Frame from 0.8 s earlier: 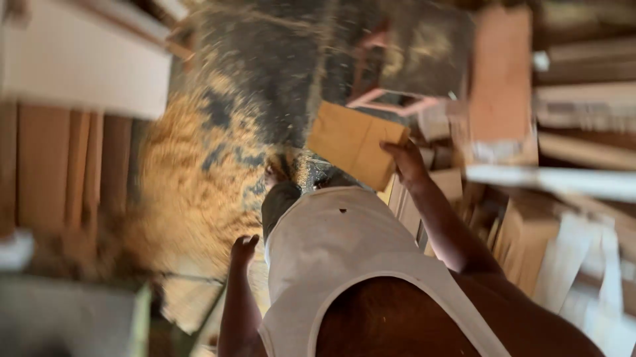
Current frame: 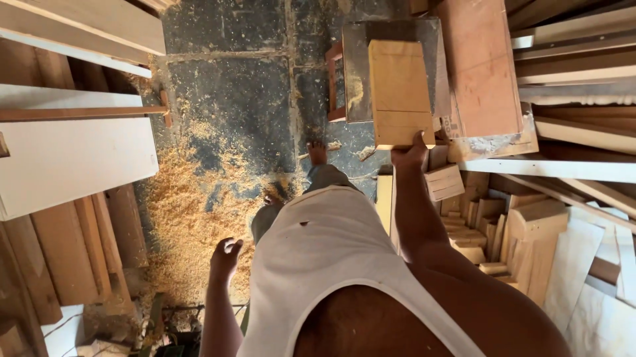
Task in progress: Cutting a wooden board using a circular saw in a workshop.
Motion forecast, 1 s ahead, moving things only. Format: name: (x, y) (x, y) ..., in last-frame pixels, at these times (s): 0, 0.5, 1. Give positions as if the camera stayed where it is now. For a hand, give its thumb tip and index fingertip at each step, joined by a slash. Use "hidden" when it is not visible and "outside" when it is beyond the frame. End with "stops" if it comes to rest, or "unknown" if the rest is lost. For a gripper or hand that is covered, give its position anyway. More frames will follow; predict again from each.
yellowish wooden board: (400, 94) (384, 78) hidden
left hand: (241, 241)/(231, 240) (273, 271)/(266, 273) (339, 280)/(341, 282)
right hand: (421, 127)/(416, 122) (319, 161)/(318, 153) (282, 228)/(278, 222)

